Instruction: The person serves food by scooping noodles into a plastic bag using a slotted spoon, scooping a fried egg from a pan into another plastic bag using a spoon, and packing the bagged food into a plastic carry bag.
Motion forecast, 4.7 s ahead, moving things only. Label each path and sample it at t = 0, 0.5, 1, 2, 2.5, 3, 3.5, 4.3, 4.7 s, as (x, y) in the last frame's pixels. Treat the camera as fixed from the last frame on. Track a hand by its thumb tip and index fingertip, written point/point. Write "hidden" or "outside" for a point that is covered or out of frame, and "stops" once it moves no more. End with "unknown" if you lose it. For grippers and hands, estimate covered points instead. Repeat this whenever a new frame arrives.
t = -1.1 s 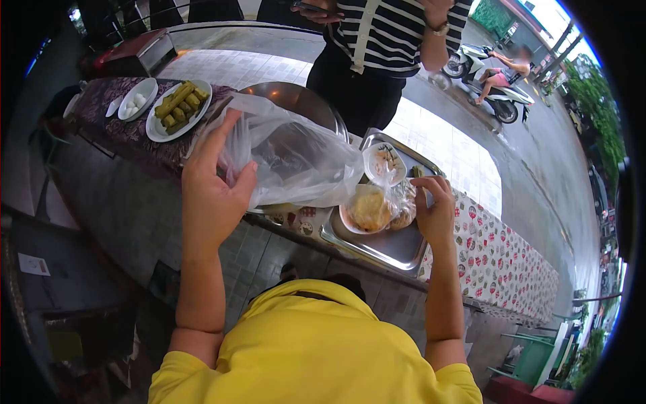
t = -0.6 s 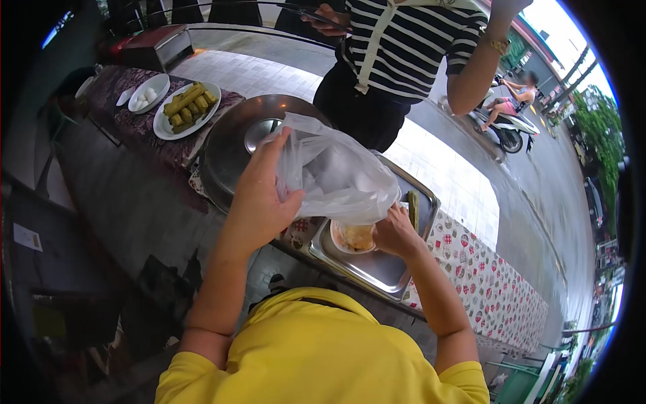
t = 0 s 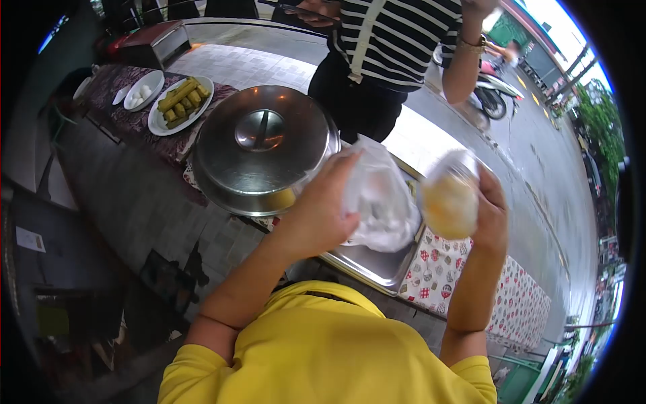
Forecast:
translucent plastic carry bag: (376, 200) (345, 203) (393, 197) (356, 201) (362, 211) (367, 217) (360, 211) (371, 199) (421, 238)
bagged fried egg: (450, 200) hidden hidden hidden hidden (380, 237) (375, 234) hidden hidden
bagged noodles: (386, 221) (386, 221) (420, 210) hidden hidden (342, 242) (330, 236) hidden hidden
leaf-wrapped rice roll: (413, 190) (413, 190) (413, 190) (413, 190) (420, 181) (427, 173) (435, 164) hidden hidden
left hand: (349, 210)/(356, 147) (337, 208)/(335, 151) (383, 219)/(392, 151) (347, 211)/(365, 150) (338, 188)/(335, 150) (339, 187)/(339, 174) (329, 193)/(342, 152) (354, 166)/(368, 109) (447, 196)/(446, 166)
right hand: (458, 183)/(445, 177) (408, 212)/(403, 200) (431, 204)/(430, 190) (333, 226)/(322, 219) (381, 218)/(377, 213) (410, 213)/(418, 208) (419, 170)/(428, 153) (396, 220)/(422, 228) (455, 134)/(453, 154)

